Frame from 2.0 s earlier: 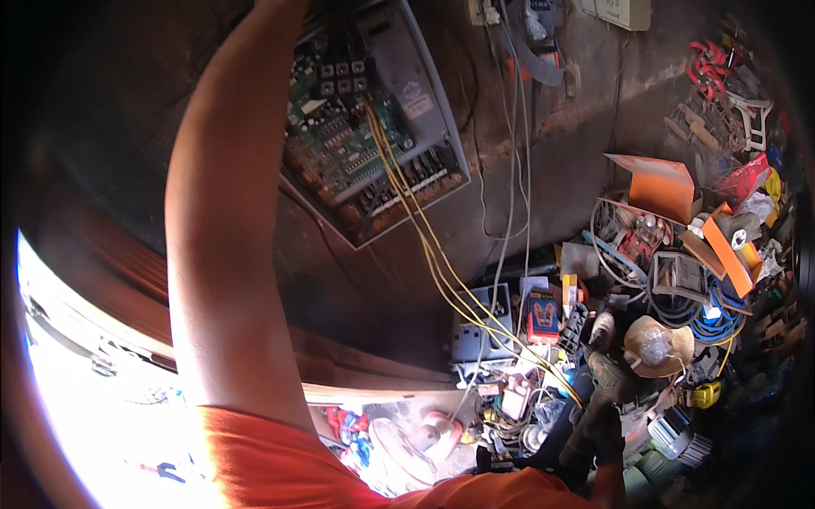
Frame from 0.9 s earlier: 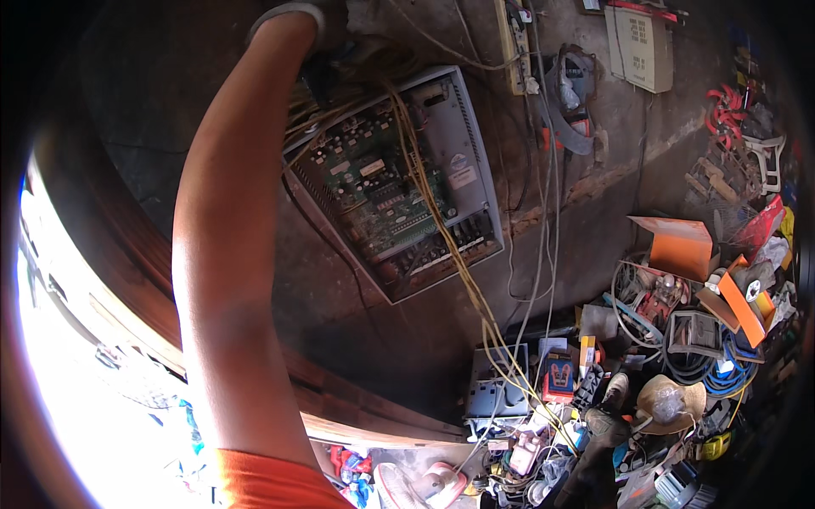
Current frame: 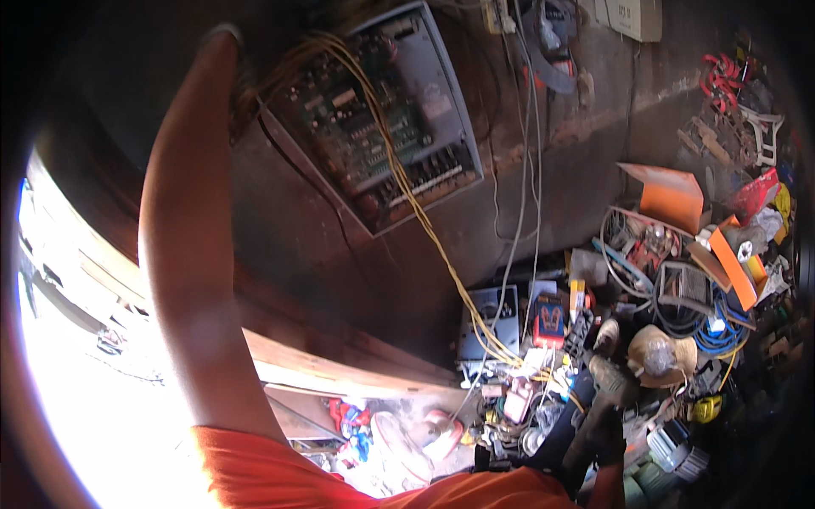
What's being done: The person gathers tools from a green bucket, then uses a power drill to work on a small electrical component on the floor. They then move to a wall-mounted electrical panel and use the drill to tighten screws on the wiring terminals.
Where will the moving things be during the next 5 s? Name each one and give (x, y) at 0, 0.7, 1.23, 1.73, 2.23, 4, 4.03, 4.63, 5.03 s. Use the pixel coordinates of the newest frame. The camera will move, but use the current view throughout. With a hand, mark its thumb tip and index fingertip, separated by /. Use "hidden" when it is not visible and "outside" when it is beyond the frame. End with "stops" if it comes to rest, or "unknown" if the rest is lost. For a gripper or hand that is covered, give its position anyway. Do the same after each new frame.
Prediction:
teal cordless drill: (610, 382) (585, 360) (600, 324) (384, 81) (233, 189) (539, 233) (535, 230) (531, 218) (534, 223)
bundle of yellow wires: (395, 165) (445, 288) (373, 323) (161, 410) (271, 414) (485, 260) (487, 258) (496, 248) (483, 251)
left hand: outside (526, 418)/(538, 377) (340, 370)/(353, 356) (177, 439)/(197, 432) (280, 455)/(307, 434) (441, 208)/(448, 200) (440, 206)/(448, 199) (443, 194)/(451, 188) (447, 194)/(459, 191)
right hand: (583, 430)/(592, 404) (588, 425)/(576, 397) (590, 375)/(564, 343) (343, 133)/(349, 121) (246, 245)/(247, 201) (535, 269)/(532, 236) (529, 266)/(528, 235) (524, 248)/(519, 223) (522, 261)/(514, 233)

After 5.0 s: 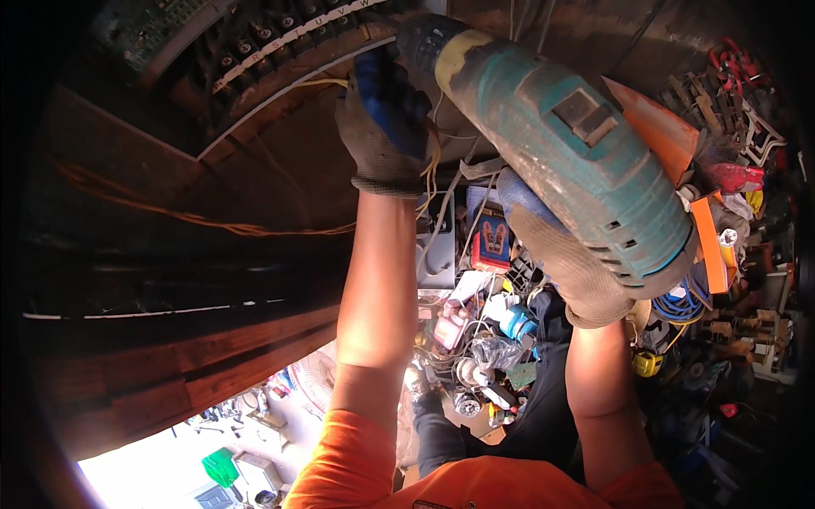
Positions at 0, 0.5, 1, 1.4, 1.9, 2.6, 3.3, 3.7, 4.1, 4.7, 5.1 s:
teal cordless drill: (560, 146) (496, 196) (551, 161) (554, 158) (559, 162) (513, 199) (536, 182) (534, 189) (554, 174) (528, 196) (515, 198)
bundle of yellow wires: (430, 172) (417, 217) (421, 175) (419, 181) (420, 182) (401, 213) (418, 186) (425, 192) (430, 188) (409, 195) (403, 201)
left hand: (368, 59)/(394, 54) (375, 57)/(389, 58) (357, 59)/(386, 59) (363, 64)/(386, 59) (362, 58)/(387, 60) (388, 76)/(374, 57) (399, 76)/(385, 53) (407, 65)/(385, 44) (388, 60)/(389, 48) (384, 55)/(375, 44) (395, 56)/(379, 44)
right hand: (516, 215)/(512, 157) (504, 211)/(509, 142) (575, 224)/(540, 160) (565, 201)/(513, 167) (573, 202)/(516, 165) (582, 273)/(603, 186) (542, 232)/(555, 145) (550, 250)/(563, 165) (532, 237)/(546, 155) (551, 298)/(576, 222) (539, 301)/(563, 228)

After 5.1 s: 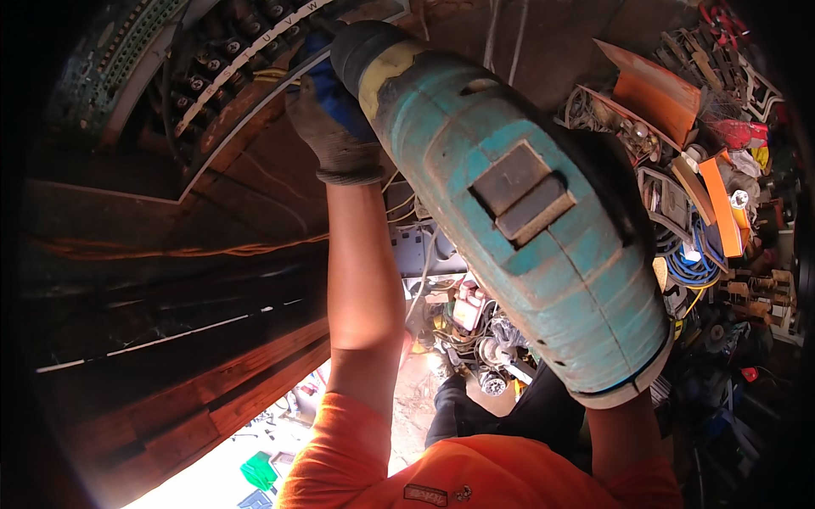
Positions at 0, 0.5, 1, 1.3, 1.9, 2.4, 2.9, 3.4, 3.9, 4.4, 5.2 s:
teal cordless drill: (509, 204) (482, 223) (490, 234) (508, 206) (505, 184) (540, 180) (514, 192) (441, 247) (513, 172) (516, 170) (497, 215)
bundle of yellow wires: (397, 204) (287, 240) (395, 207) (367, 225) (376, 209) (368, 210) (384, 211) (370, 234) (385, 194) (388, 197) (395, 212)
left hand: (365, 53)/(346, 41) (325, 65)/(323, 51) (321, 101)/(321, 86) (290, 112)/(302, 90) (323, 115)/(329, 91) (322, 86)/(330, 70) (314, 89)/(324, 70) (302, 87)/(320, 73) (321, 83)/(318, 76) (296, 81)/(300, 73) (301, 77)/(310, 62)
right hand: (543, 311)/(565, 235) (525, 312)/(547, 241) (490, 277)/(506, 187) (475, 266)/(479, 184) (472, 233)/(466, 166) (521, 239)/(495, 208) (507, 227)/(484, 188) (480, 250)/(495, 145) (517, 278)/(487, 190) (492, 263)/(486, 187) (494, 275)/(508, 191)

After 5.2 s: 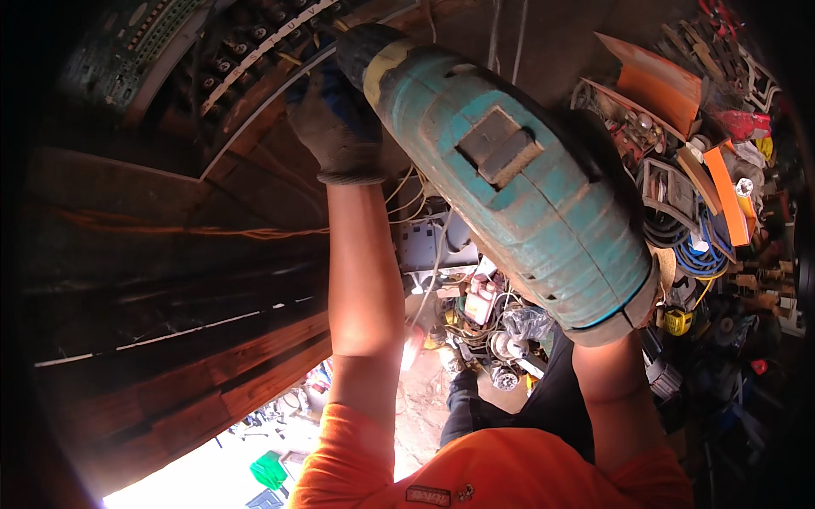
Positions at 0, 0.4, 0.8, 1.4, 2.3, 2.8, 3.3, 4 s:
teal cordless drill: (509, 178) (513, 167) (504, 171) (479, 182) (505, 162) (476, 161) (502, 140) (505, 143)
bundle of yellow wires: (410, 193) (412, 187) (406, 188) (402, 184) (395, 212) (380, 207) (395, 205) (397, 198)
left hand: (318, 66)/(326, 52) (318, 65)/(323, 48) (319, 68)/(321, 52) (324, 69)/(319, 50) (337, 90)/(348, 79) (325, 76)/(339, 67) (326, 67)/(343, 67) (327, 74)/(343, 68)
right hand: (509, 238)/(519, 154) (509, 226)/(522, 136) (519, 262)/(540, 162) (508, 292)/(537, 185) (470, 244)/(464, 179) (476, 215)/(457, 173) (477, 209)/(458, 174) (481, 224)/(469, 169)

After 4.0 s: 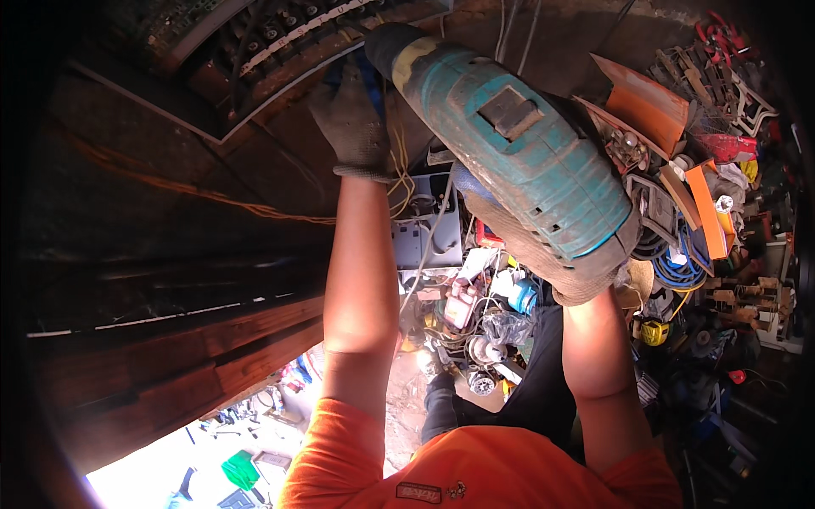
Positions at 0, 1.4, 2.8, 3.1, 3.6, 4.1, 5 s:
teal cordless drill: (512, 137) (500, 154) (590, 398) (588, 465) (435, 478) (424, 459) (431, 492)
left hand: (352, 62)/(366, 59) (354, 60)/(362, 50) (351, 464)/(355, 465) (361, 467)/(365, 465) (327, 483)/(328, 485) (331, 399)/(329, 395) (339, 373)/(338, 369)
right hand: (486, 208)/(480, 157) (474, 207)/(478, 146) (587, 426)/(579, 395) (572, 470)/(560, 434) (429, 489)/(426, 466) (419, 463)/(421, 453) (418, 497)/(421, 493)

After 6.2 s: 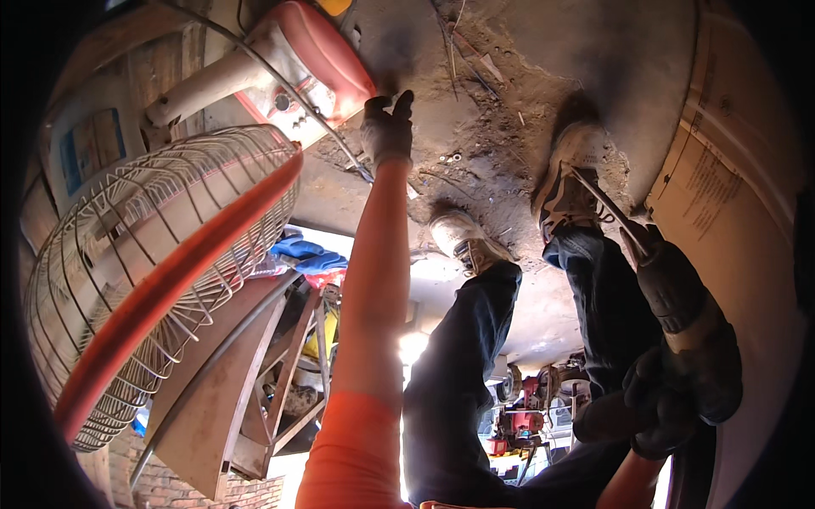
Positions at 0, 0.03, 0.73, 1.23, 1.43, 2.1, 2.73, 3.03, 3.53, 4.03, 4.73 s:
left hand: (406, 98)/(395, 106) (405, 94)/(394, 102) (345, 161)/(349, 163) (541, 274)/(533, 283) unknown
right hand: (675, 396)/(669, 345) (677, 396)/(669, 348) (688, 381)/(665, 354) unknown

